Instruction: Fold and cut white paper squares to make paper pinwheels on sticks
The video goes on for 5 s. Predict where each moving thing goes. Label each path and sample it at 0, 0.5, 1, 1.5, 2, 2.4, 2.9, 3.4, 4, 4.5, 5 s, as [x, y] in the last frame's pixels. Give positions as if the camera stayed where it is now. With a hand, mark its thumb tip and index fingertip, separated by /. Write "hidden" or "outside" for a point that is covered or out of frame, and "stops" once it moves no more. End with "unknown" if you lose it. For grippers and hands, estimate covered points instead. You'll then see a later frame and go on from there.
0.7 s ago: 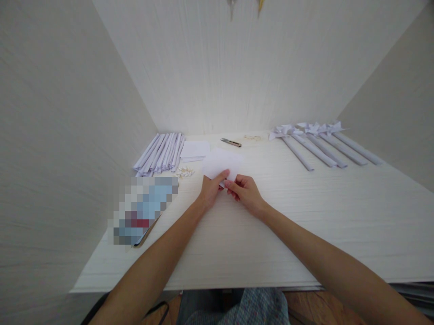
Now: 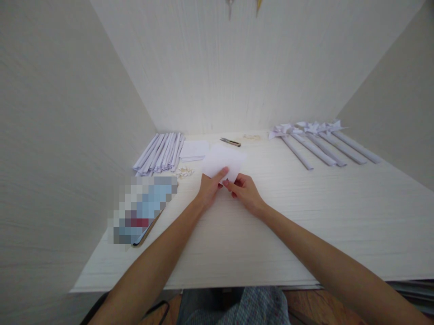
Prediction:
right hand: [222, 181]/[224, 184] [239, 169]/[244, 173] [227, 176]/[229, 185] [226, 178]/[228, 185] [223, 184]/[227, 187] [228, 180]/[230, 183] [221, 184]/[229, 187] [234, 169]/[234, 180] [222, 178]/[228, 187] [222, 181]/[228, 189] [223, 178]/[228, 190]

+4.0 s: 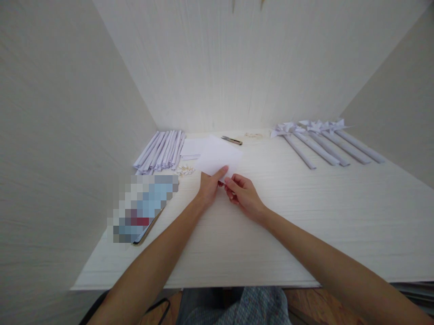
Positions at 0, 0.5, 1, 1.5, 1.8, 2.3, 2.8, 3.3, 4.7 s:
white paper square (pinwheel head): [220, 159] [222, 160] [223, 160] [218, 163] [220, 164] [224, 164] [228, 167] stops
left hand: [228, 167]/[223, 166] [231, 170]/[227, 169] [231, 171]/[227, 170] [217, 162]/[212, 158] [217, 162]/[213, 156] [223, 165]/[220, 163] [229, 168]/[226, 166] [230, 171]/[226, 171] [230, 172]/[227, 170]
right hand: [224, 177]/[229, 186] [224, 180]/[229, 188] [225, 177]/[229, 189] [231, 174]/[235, 174] [231, 180]/[241, 153] [228, 177]/[230, 177] [230, 173]/[234, 177] stops

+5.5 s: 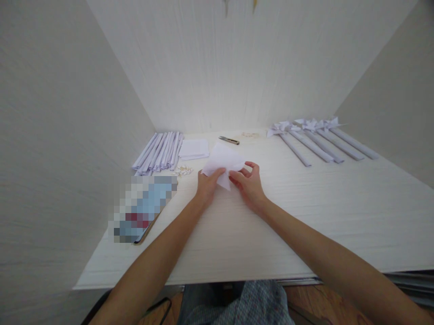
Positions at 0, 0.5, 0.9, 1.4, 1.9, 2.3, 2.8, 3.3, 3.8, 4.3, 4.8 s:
white paper square (pinwheel head): [224, 164] [228, 165] [229, 173] [228, 177] [219, 166] [219, 166] stops
left hand: [226, 168]/[223, 166] [230, 170]/[227, 166] [230, 176]/[228, 171] [229, 178]/[226, 170] [220, 166]/[216, 161] [224, 167]/[221, 164] [226, 168]/[224, 166] stops
right hand: [231, 171]/[246, 164] [233, 170]/[246, 162] [233, 176]/[241, 160] [232, 181]/[239, 163] [234, 175]/[232, 174] [230, 170]/[228, 173] [229, 168]/[231, 174] stops

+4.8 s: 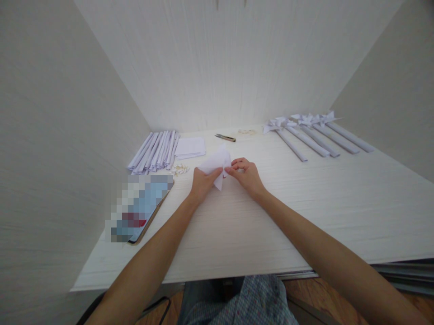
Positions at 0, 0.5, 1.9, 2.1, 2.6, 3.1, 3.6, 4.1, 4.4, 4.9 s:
white paper square (pinwheel head): [218, 165] [218, 165] [220, 163] [222, 163] [226, 170] [226, 178] [218, 169] [215, 168] [218, 168] [219, 168]
left hand: [222, 168]/[221, 168] [222, 168]/[220, 167] [221, 165]/[219, 160] [224, 166]/[222, 163] [222, 169]/[224, 170] [226, 180]/[225, 176] [218, 166]/[215, 162] [219, 166]/[216, 165] [222, 168]/[219, 167] [223, 168]/[220, 169]
right hand: [225, 169]/[226, 173] [226, 169]/[227, 174] [225, 168]/[236, 159] [226, 167]/[236, 161] [230, 171]/[238, 156] [229, 181]/[231, 160] [237, 170]/[232, 166] [225, 169]/[225, 172] [226, 169]/[227, 173] [226, 167]/[227, 175]

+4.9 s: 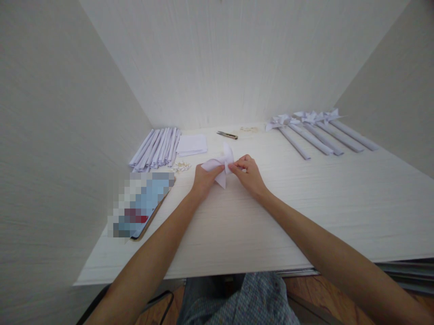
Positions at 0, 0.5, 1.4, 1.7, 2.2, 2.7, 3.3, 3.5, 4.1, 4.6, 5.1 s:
white paper square (pinwheel head): [221, 165] [222, 166] [223, 166] [221, 163] [226, 164] [226, 169] [227, 173] [228, 173] [219, 164] [221, 162] [222, 163]
right hand: [228, 165]/[229, 172] [228, 166]/[229, 172] [227, 165]/[230, 173] [233, 158]/[243, 154] [229, 164]/[242, 157] [231, 167]/[242, 154] [228, 172]/[236, 154] [227, 170]/[237, 152] [223, 177]/[219, 181] [227, 167]/[227, 166] [228, 166]/[239, 164]

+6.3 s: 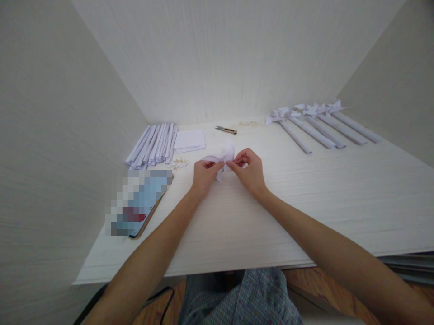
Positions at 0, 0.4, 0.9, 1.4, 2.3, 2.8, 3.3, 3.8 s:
right hand: [227, 163]/[237, 161] [228, 162]/[237, 162] [229, 160]/[239, 153] [227, 165]/[239, 148] stops

